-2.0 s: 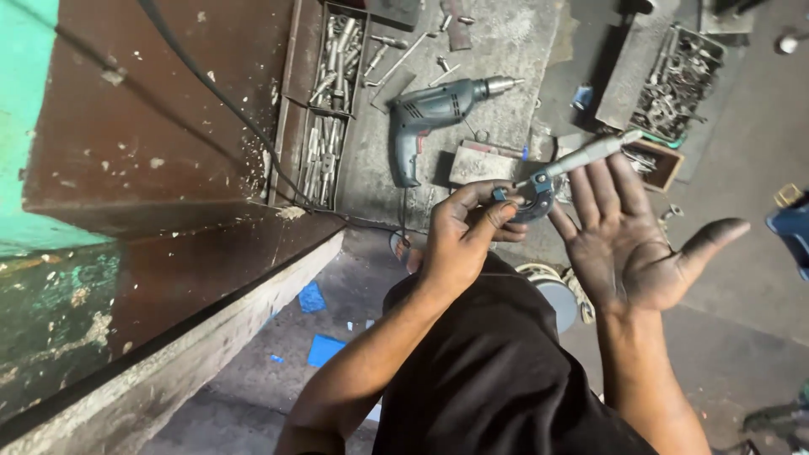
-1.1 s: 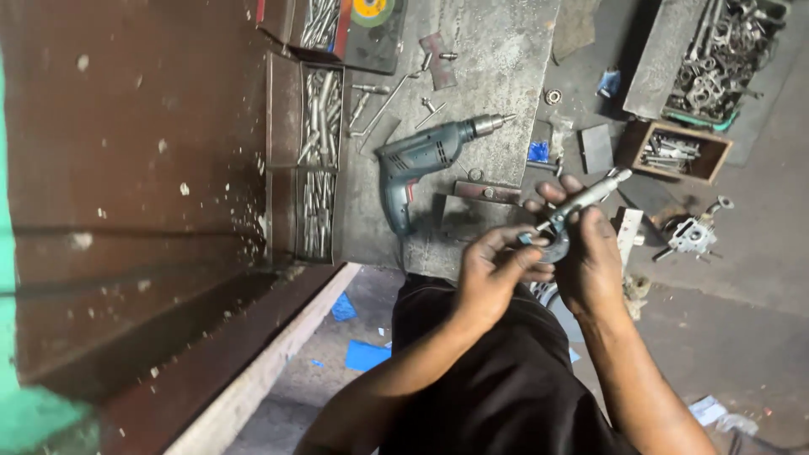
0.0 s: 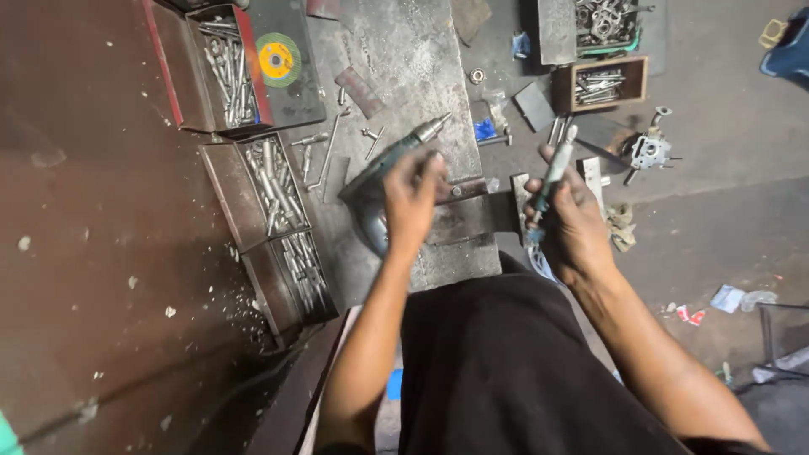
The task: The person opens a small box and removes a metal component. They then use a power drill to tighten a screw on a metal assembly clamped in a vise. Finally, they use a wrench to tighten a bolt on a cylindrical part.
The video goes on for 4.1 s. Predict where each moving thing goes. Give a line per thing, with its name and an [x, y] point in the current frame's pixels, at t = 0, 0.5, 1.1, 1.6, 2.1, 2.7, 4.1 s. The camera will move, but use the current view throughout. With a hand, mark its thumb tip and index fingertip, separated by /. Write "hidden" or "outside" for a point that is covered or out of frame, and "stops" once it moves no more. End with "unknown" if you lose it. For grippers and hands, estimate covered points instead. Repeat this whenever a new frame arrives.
micrometer with blue frame: [549, 190] [532, 205] [575, 243] [587, 252] [607, 265] [601, 266] [553, 245]
small cylindrical metal pin: hidden [521, 254] [572, 292] [576, 300] [587, 305] [578, 304] [585, 309]
left hand: [438, 158]/[435, 146] [518, 262]/[514, 242] [561, 299]/[559, 277] [572, 307]/[570, 286] [582, 310]/[579, 292] [578, 310]/[573, 291] [589, 323]/[558, 280]
right hand: [570, 180]/[551, 163] [545, 208]/[529, 188] [576, 234]/[574, 219] [599, 237]/[578, 224] [636, 250]/[594, 233] [645, 258]/[579, 241] [597, 263]/[574, 269]

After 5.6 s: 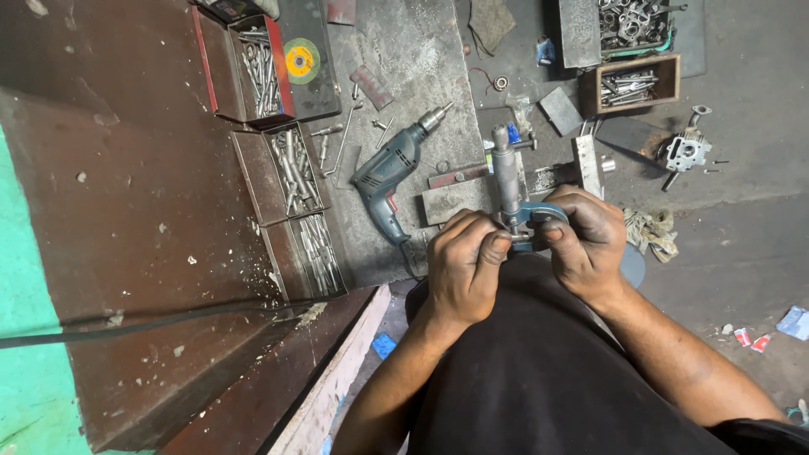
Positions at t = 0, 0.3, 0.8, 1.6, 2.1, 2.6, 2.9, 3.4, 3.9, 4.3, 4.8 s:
micrometer with blue frame: [514, 202] [503, 202] [505, 203] [502, 210] [497, 204] [524, 211] [555, 171] [559, 111] [520, 81] [509, 78] [509, 80]
blue-gray power drill: [392, 163] [392, 163] [392, 163] [392, 163] [392, 163] [392, 163] [392, 163] [424, 129] [430, 123] [421, 119] [417, 122]
small cylindrical metal pin: [517, 236] [506, 244] [483, 246] [509, 246] [502, 239] [456, 199] hidden hidden hidden hidden hidden
left hand: [506, 232]/[500, 243] [511, 256]/[495, 235] [468, 246]/[478, 248] [499, 243]/[496, 250] [499, 246]/[488, 233] [441, 202]/[466, 218] [377, 172]/[378, 166] [438, 153]/[419, 109] [492, 111]/[486, 86] [487, 106]/[479, 84] [487, 109]/[479, 87]
right hand: [545, 233]/[541, 219] [535, 221]/[526, 223] [533, 238]/[531, 229] [531, 240]/[528, 229] [523, 221]/[516, 225] [536, 229]/[535, 216] [575, 195]/[562, 192] [564, 123]/[564, 114] [528, 84]/[529, 90] [516, 78]/[514, 76] [516, 81]/[517, 83]

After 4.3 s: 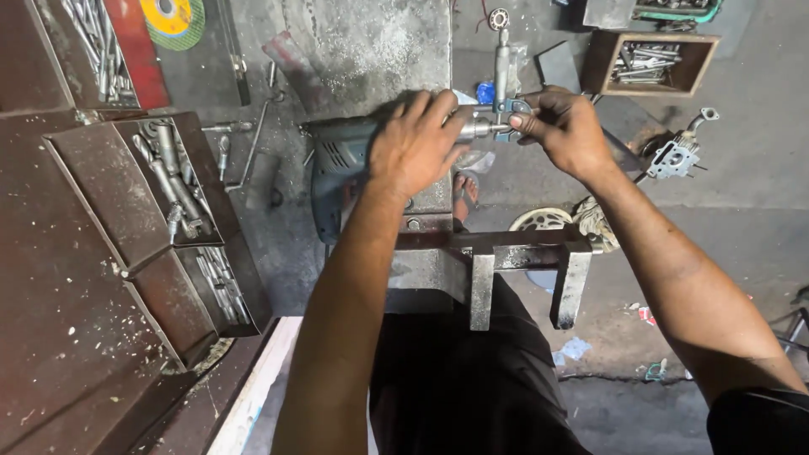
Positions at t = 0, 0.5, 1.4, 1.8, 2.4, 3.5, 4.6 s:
micrometer with blue frame: [504, 99] [503, 97] [468, 83] [373, 38] [369, 32] stops
blue-gray power drill: [367, 145] [362, 146] [358, 184] [349, 166] [335, 186] [331, 186] [329, 197]
left hand: [463, 150]/[459, 110] [463, 150]/[458, 109] [440, 191]/[445, 161] [436, 158]/[433, 154] [405, 185]/[408, 173] [407, 187]/[416, 174] [413, 193]/[420, 186]
right hand: [513, 122]/[511, 111] [511, 119]/[512, 115] [464, 116]/[475, 99] [369, 76]/[385, 53] [367, 130]/[404, 106] [346, 114]/[358, 97] [360, 114]/[357, 109]

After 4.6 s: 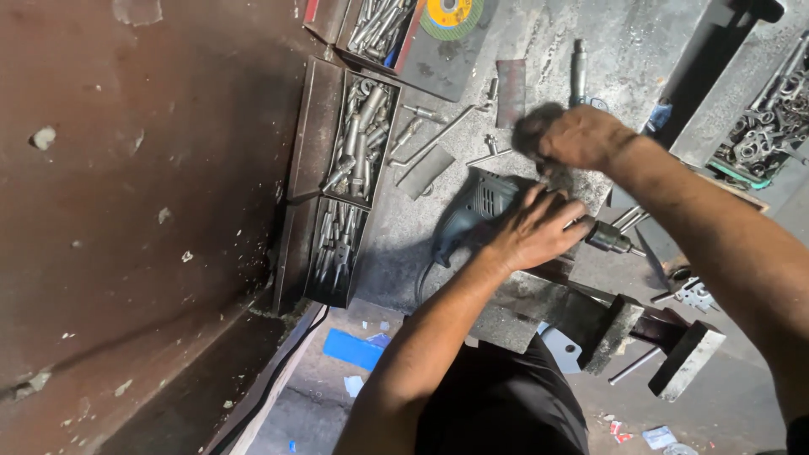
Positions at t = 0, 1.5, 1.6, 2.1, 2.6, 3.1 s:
blue-gray power drill: [499, 205] [557, 196] stops
gray-backed reddish sandpaper strip: [426, 171] [494, 198] [532, 225] [604, 297] [634, 339] [617, 276]
left hand: [572, 230]/[584, 225] [485, 211]/[481, 196] [528, 241]/[523, 217] [613, 285]/[609, 268] [635, 327]/[635, 314] [623, 297]/[624, 273]
right hand: [562, 147]/[557, 142] [611, 267]/[610, 252] [607, 268]/[600, 247] [619, 302]/[617, 280] [657, 317]/[615, 314] [641, 287]/[625, 289]

